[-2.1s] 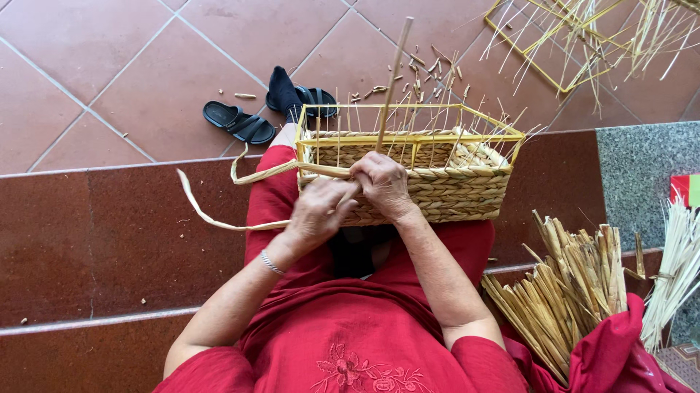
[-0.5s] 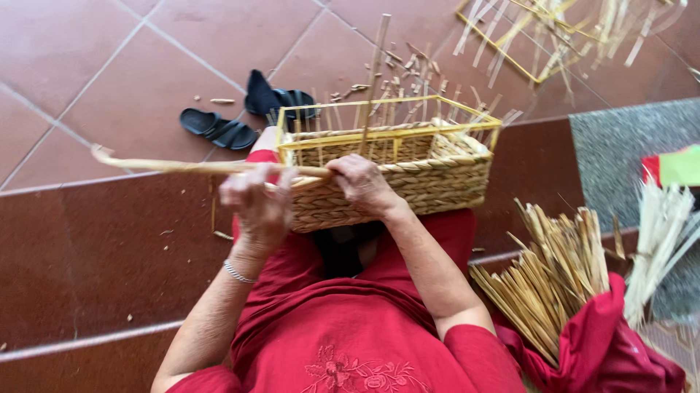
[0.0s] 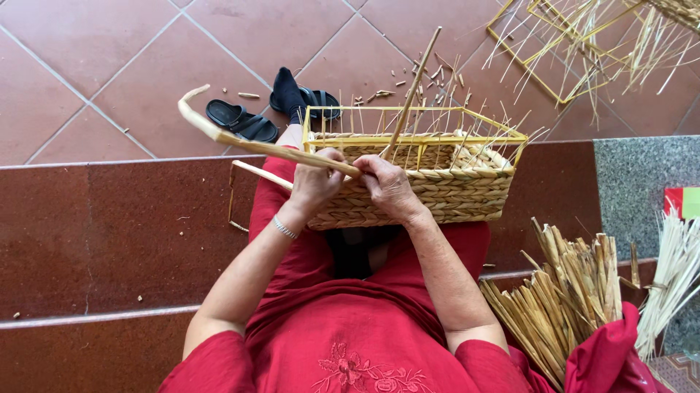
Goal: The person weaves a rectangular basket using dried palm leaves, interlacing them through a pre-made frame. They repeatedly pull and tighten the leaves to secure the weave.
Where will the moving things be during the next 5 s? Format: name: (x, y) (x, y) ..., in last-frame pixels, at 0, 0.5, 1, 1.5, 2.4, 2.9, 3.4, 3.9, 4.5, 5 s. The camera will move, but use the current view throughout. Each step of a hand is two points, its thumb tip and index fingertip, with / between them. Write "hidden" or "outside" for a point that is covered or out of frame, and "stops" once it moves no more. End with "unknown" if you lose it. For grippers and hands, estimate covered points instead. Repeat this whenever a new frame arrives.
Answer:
long thick dried leaf strand: (254, 146) (230, 177) (272, 206) (258, 191) (266, 194) (236, 125) (263, 251) (292, 227) (318, 204) (251, 109)
thin tapered dried leaf strand: (260, 172) (258, 181) (263, 196) (256, 202) (292, 147) (264, 227) (265, 147) (248, 165) (252, 199) (241, 197)
left hand: (349, 159)/(345, 156) (341, 197)/(341, 177) (316, 187)/(311, 189) (320, 214)/(314, 202) (336, 152)/(329, 155) (330, 154)/(323, 147) (318, 174)/(327, 172) (314, 177)/(304, 174) (314, 214)/(299, 211) (309, 179)/(308, 171)
right hand: (361, 174)/(356, 163) (352, 175)/(350, 172) (349, 165)/(353, 167) (348, 166)/(341, 162) (351, 169)/(346, 163) (353, 168)/(346, 162) (346, 167)/(343, 162) (339, 170)/(342, 167) (335, 172)/(332, 167) (326, 171)/(327, 163)

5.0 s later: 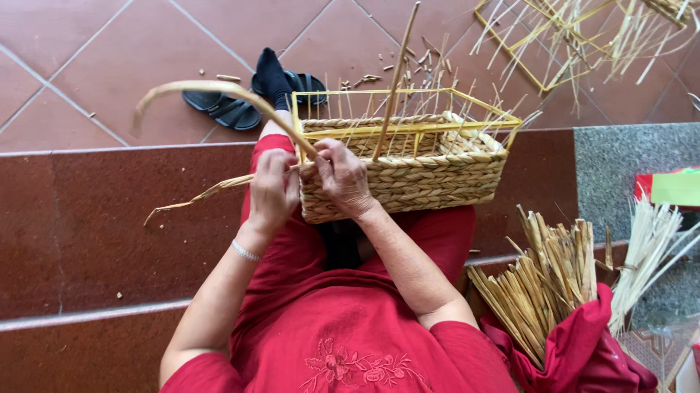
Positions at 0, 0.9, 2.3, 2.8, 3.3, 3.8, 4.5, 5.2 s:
rectangular woven basket with yellow frame: (404, 164) (395, 155) (409, 157) (415, 156) (412, 165) (410, 165) (428, 169) (432, 168)
long thick dried leaf strand: (232, 88) (234, 73) (253, 163) (234, 159) stops
thin tapered dried leaf strand: (226, 183) (211, 190) (295, 192) stops
left hand: (299, 164)/(298, 155) (287, 139)/(294, 124) (251, 150)/(250, 147) (364, 131)/(358, 137) (365, 136)/(365, 135) (377, 138)/(373, 145) (401, 122)/(404, 112) (474, 139)/(473, 143)
right hand: (317, 156)/(318, 147) (306, 160)/(307, 149) (399, 136)/(399, 130) (400, 131)/(399, 128) (402, 132)/(400, 130) (485, 143)/(483, 136) (478, 132)/(471, 132) (545, 167)/(545, 163)

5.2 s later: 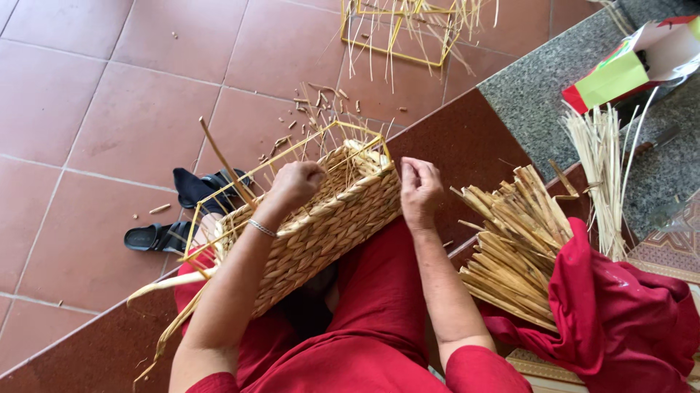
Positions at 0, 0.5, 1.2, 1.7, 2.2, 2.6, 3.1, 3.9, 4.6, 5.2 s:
rectangular woven basket with yellow frame: (301, 218) (309, 212) (319, 200) (318, 207) (315, 215) (311, 219) (322, 222) (264, 217) (252, 225) (243, 231)
long thick dried leaf strand: (175, 281) (175, 281) (175, 281) (175, 281) (175, 281) (175, 281) (175, 281) (192, 266) (198, 310) (187, 301)
thin tapered dried leaf strand: (177, 321) (177, 321) (177, 321) (177, 321) (177, 321) (177, 321) (177, 321) (120, 324) (111, 360) (98, 280)
left hand: (324, 173)/(327, 175) (369, 142)/(368, 138) (392, 135)/(393, 137) (384, 144)/(371, 162) (352, 163)/(350, 171) (337, 176)/(328, 176) (357, 172)/(357, 140) (187, 269)/(180, 264) (183, 304)/(172, 305) (125, 296)/(110, 295)
right hand: (401, 162)/(402, 158) (399, 170)/(401, 161) (406, 167)/(407, 159) (406, 166)/(408, 159) (408, 174)/(410, 165) (402, 184)/(406, 178) (413, 180)/(415, 171) (226, 257)/(217, 252) (190, 273)/(196, 267) (183, 274)/(185, 265)

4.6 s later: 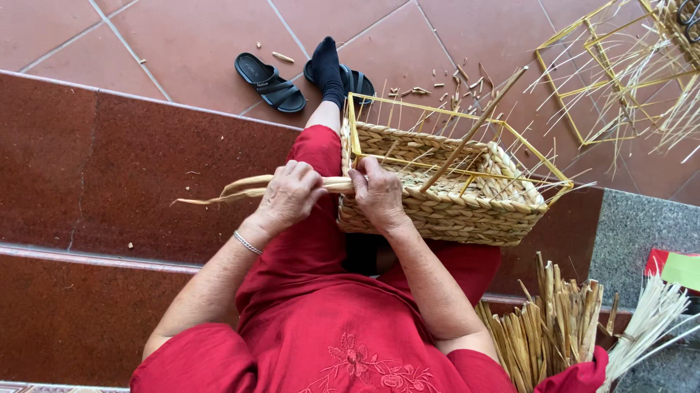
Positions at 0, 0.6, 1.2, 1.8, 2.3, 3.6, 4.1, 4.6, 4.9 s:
rectangular woven basket with yellow frame: (443, 181) (445, 184) (453, 208) (448, 276) (454, 302) (450, 287) (461, 299) stops
long thick dried leaf strand: (268, 180) (269, 171) (351, 273) (378, 365) outside outside outside (394, 317) (419, 381)
thin tapered dried leaf strand: (254, 193) (306, 124) (479, 173) (463, 333) outside outside outside outside outside
left hand: (324, 190)/(317, 184) (314, 155)/(311, 146) (372, 194)/(363, 141) (365, 297)/(358, 248) (451, 331)/(467, 324) (411, 316)/(416, 317) (450, 380)/(480, 378) (452, 318)/(465, 302) (474, 298)/(462, 301)
right hand: (351, 170)/(359, 170) (356, 171)/(364, 165) (554, 244)/(566, 227) (522, 317)/(542, 316) (522, 338)/(530, 337) (515, 319)/(513, 320) (512, 318)/(557, 329) (502, 338)/(507, 328) (511, 337)/(518, 333)

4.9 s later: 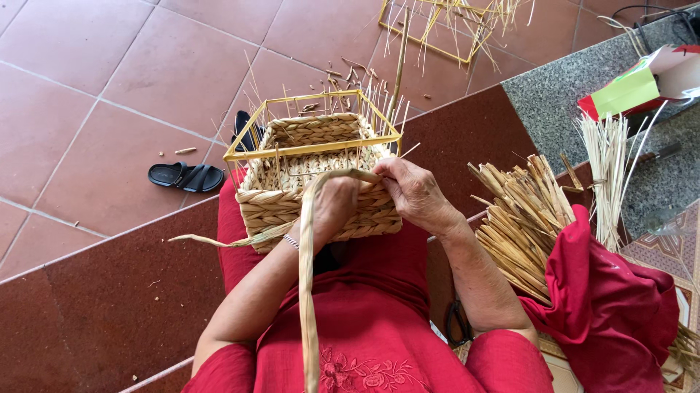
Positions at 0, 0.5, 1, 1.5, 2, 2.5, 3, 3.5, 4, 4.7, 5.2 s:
rectangular woven basket with yellow frame: (319, 172) (322, 170) (321, 167) (319, 164) (317, 163) (317, 159) (319, 160) (322, 158) (321, 157) (316, 151) (306, 136)
long thick dried leaf strand: (306, 246) (225, 188) (235, 221) (223, 227) (219, 223) (219, 205) (336, 194) (296, 270) (291, 274) (336, 127) (322, 150)
thin tapered dried leaf strand: (262, 235) (269, 258) (309, 236) (298, 230) (245, 213) (250, 191) (275, 187) (227, 217) (238, 204) (251, 210) (246, 199)
left hand: (359, 177)/(356, 188) (360, 204)/(366, 187) (299, 203)/(300, 197) (295, 211)/(286, 201) (281, 199)/(285, 192) (328, 171)/(328, 157) (338, 210)/(346, 195) (281, 202)/(286, 192) (305, 247)/(305, 207) (331, 186)/(326, 174) (259, 84)/(262, 81)
right hand: (381, 177)/(377, 169) (370, 175)/(365, 172) (359, 171)/(367, 172) (357, 167)/(374, 149) (354, 179)/(348, 168) (359, 170)/(353, 160) (347, 169)/(347, 165) (351, 167)/(351, 169) (340, 165)/(343, 166) (349, 178)/(332, 159) (331, 179)/(318, 153)

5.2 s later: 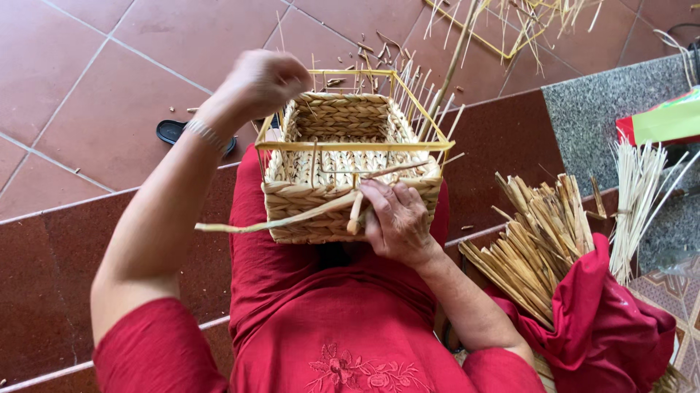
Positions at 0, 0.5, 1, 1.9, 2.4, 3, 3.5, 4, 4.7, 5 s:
rectangular woven basket with yellow frame: (352, 162) (353, 125) (350, 124) (353, 138) (358, 191) (360, 192) (349, 200) (344, 196) (359, 197) (355, 199)
long thick dried leaf strand: (366, 180) (367, 156) (340, 147) (328, 162) (335, 191) (332, 175) (303, 163) (284, 109) (282, 135) (282, 135)
thin tapered dried leaf strand: (279, 223) (283, 199) (280, 195) (278, 226) (278, 226) (278, 226) (278, 226) (278, 226) (296, 226) (305, 227)
left hand: (305, 91)/(309, 86) (359, 158)/(375, 161) (318, 118)/(308, 112) (318, 158)/(311, 163) (328, 177)/(323, 179) (313, 136)/(310, 112) (327, 193)/(344, 135) (301, 199)/(331, 172) (307, 213)/(303, 193) (303, 226)/(299, 219)
right hand: (370, 211)/(363, 185) (355, 185)/(368, 158) (370, 163)/(375, 145) (430, 161)/(438, 141) (437, 235)/(453, 223) (439, 216)/(455, 213) (430, 219)/(443, 217) (427, 218)/(440, 219) (423, 230)/(434, 227) (342, 240)/(346, 210)

